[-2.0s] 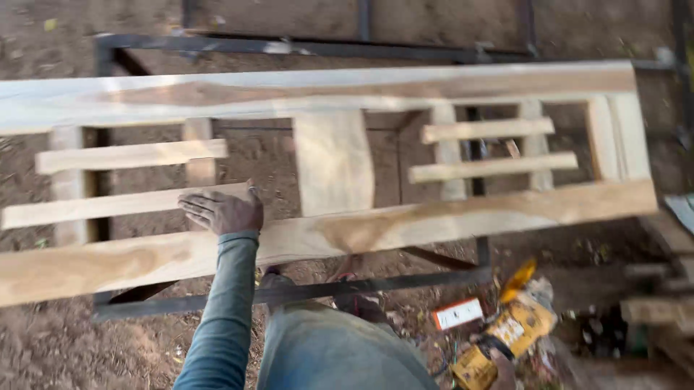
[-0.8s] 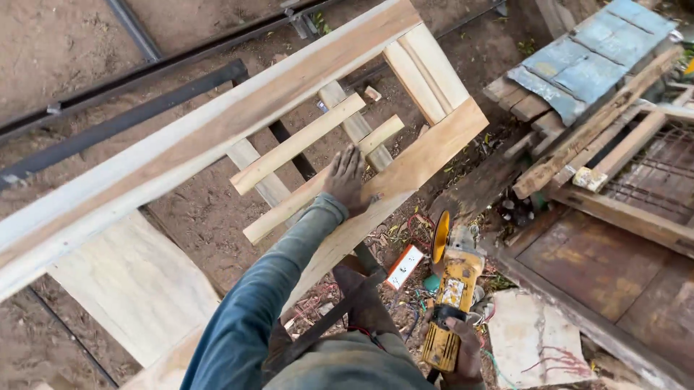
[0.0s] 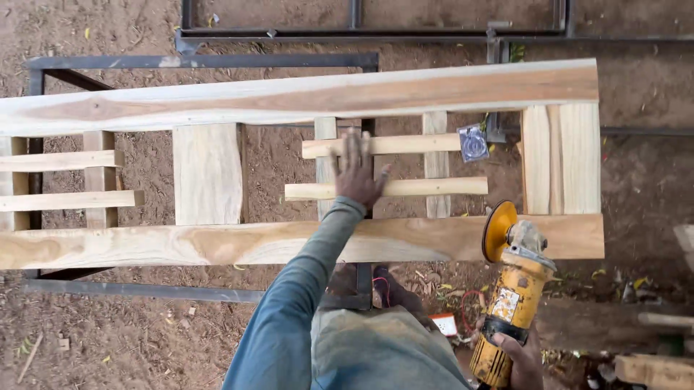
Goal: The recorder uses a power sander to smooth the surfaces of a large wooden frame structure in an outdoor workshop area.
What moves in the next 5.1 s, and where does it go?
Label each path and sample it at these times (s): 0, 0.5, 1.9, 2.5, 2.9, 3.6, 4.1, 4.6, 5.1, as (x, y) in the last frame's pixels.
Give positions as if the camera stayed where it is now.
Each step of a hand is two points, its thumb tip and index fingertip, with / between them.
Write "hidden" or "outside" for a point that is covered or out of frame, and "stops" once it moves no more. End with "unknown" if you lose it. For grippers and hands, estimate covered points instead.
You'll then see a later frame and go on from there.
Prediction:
yellow angle grinder with sanding disc: (513, 296) (529, 202) (422, 176) (414, 179) (430, 187) (464, 163) (428, 254) (454, 262) (472, 183)
left hand: (390, 163)/(364, 130) (343, 151)/(308, 132) (352, 186)/(310, 195) (413, 252)/(371, 241) (489, 248)/(464, 231) (493, 173)/(481, 174) (438, 235)/(430, 236) (465, 245)/(456, 246) (493, 170)/(471, 178)
right hand: (498, 334)/(496, 305) (518, 232)/(508, 216) (460, 204)/(415, 188) (460, 205)/(418, 195) (465, 184)/(435, 187) (504, 182)/(468, 162) (473, 253)/(436, 236) (505, 263)/(463, 243) (522, 192)/(488, 173)

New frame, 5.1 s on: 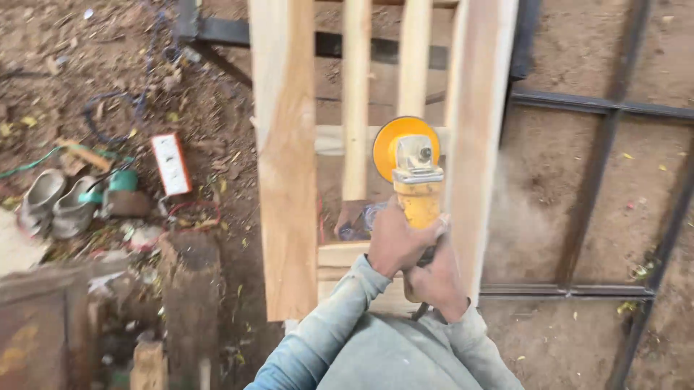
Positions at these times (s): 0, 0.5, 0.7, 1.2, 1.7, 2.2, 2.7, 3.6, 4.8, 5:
yellow angle grinder with sanding disc: (419, 198) (477, 182) (433, 170) (424, 171) (301, 208) (330, 205) (467, 196) (370, 186) (341, 222) (352, 184)
left hand: (444, 216)/(427, 196) (503, 204)/(468, 194) (466, 193)/(440, 182) (443, 189)/(419, 176) (329, 224)/(323, 213) (364, 217)/(350, 207) (501, 221)/(474, 196) (392, 205)/(377, 187) (362, 251)/(352, 226) (363, 222)/(354, 196)
right hand: (403, 254)/(424, 220) (451, 227)/(474, 203) (418, 224)/(446, 195) (400, 220)/(418, 191) (302, 266)/(324, 229) (336, 266)/(359, 212) (454, 253)/(470, 228) (363, 241)/(379, 209) (299, 276)/(350, 245) (305, 235)/(359, 208)

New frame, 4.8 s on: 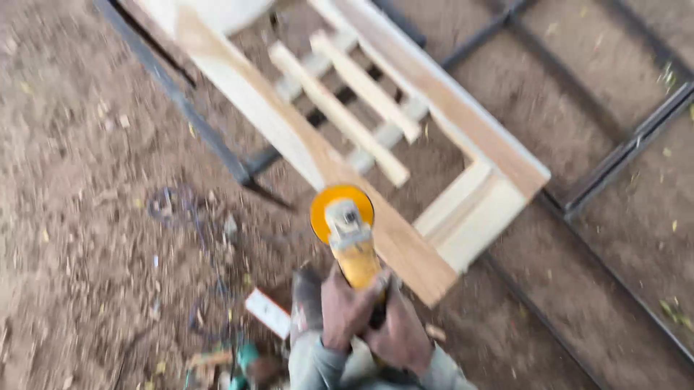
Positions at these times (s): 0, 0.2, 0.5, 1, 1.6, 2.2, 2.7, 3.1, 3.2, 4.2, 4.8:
yellow angle grinder with sanding disc: (356, 258) (345, 225) (321, 146) (301, 115) (399, 69) (399, 26) (327, 115) (342, 163) (352, 157) (307, 136) (419, 70)
left hand: (384, 266)/(365, 256) (371, 244)/(352, 233) (344, 158)/(333, 154) (327, 112)/(322, 120) (425, 69)/(407, 80) (417, 29)/(392, 51) (353, 118)/(342, 124) (366, 173)/(354, 177) (376, 168)/(364, 172) (346, 145)/(336, 149) (444, 72)/(424, 81)
right hand: (352, 319)/(373, 271) (336, 285)/(361, 240) (318, 202)/(346, 160) (317, 155)/(325, 120) (404, 107)/(410, 89) (391, 63)/(404, 39) (336, 156)/(346, 130) (349, 204)/(360, 166) (357, 200)/(369, 162) (328, 165)/(329, 136) (412, 114)/(423, 90)

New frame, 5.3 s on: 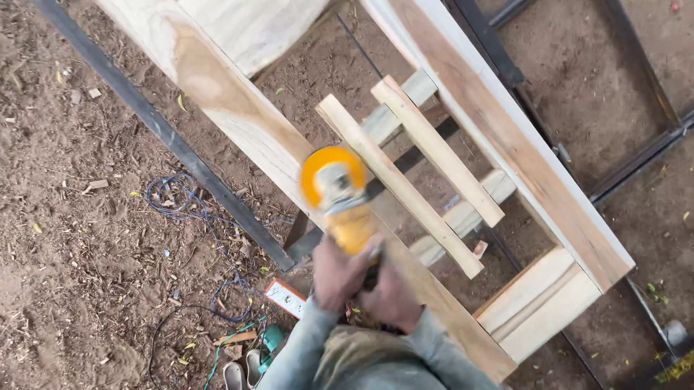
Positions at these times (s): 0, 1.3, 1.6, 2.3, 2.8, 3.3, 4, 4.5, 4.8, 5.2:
yellow angle grinder with sanding disc: (349, 223) (387, 256) (446, 314) (489, 364) (444, 308) (312, 177) (383, 163) (394, 148) (458, 225) (520, 330)
left hand: (380, 241)/(359, 230) (410, 286)/(395, 269) (465, 351)/(448, 324) outside/(481, 364) (446, 345)/(430, 312) (324, 216)/(312, 198) (393, 194)/(375, 176) (411, 185)/(400, 173) (470, 264)/(454, 238) (527, 362)/(503, 326)
right hand: (354, 278)/(365, 247) (364, 317)/(409, 275) (407, 365)/(442, 336) outside/(468, 386) (393, 333)/(420, 328) (265, 230)/(305, 211) (335, 205)/(379, 185) (355, 204)/(402, 182) (412, 273)/(446, 256) (466, 352)/(492, 347)

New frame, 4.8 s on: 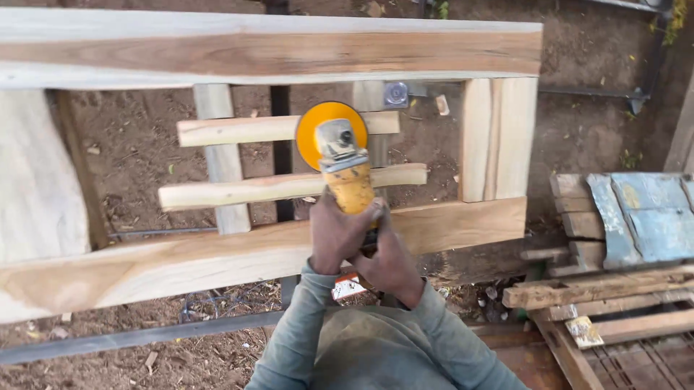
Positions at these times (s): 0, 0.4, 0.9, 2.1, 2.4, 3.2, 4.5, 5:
yellow angle grinder with sanding disc: (347, 181) (475, 192) (436, 185) (292, 180) (303, 163) (348, 296) (484, 318) (559, 215)
left hand: (379, 202)/(356, 189) (494, 216)/(462, 200) (464, 210)/(431, 191) (324, 186)/(305, 184) (337, 170)/(317, 170) (377, 282)/(361, 280) (542, 343)/(497, 315) (557, 310)/(543, 264)
right hand: (347, 250)/(363, 208) (450, 247)/(469, 222) (417, 241)/(435, 216) (306, 247)/(312, 192) (327, 223)/(329, 179) (403, 333)/(375, 277) (521, 355)/(492, 299) (551, 258)/(545, 215)

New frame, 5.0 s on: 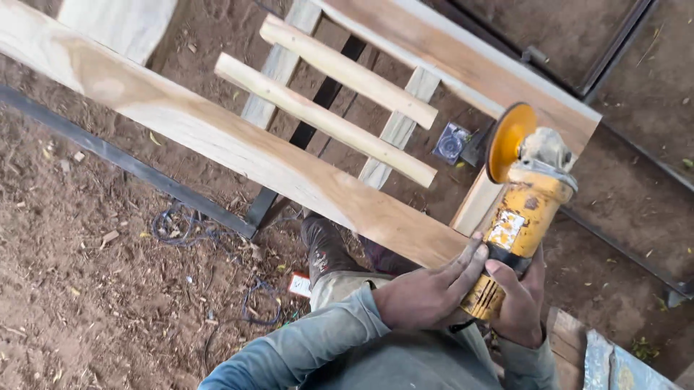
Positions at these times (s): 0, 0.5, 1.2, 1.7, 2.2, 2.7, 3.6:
yellow angle grinder with sanding disc: (519, 219) (489, 208) (478, 278) (467, 264) (449, 302) (431, 316) (453, 304)
left hand: (470, 314)/(477, 250) (285, 129)/(255, 83) (291, 12)/outside (256, 100)/(239, 44) (268, 166)/(245, 113) (381, 120)/(375, 68) (368, 210)/(363, 164)
right hand: (492, 264)/(509, 224) (466, 243)/(461, 228) (453, 294)/(439, 278) (453, 285)/(443, 267) (424, 323)/(429, 302) (403, 333)/(414, 308) (427, 326)/(434, 298)

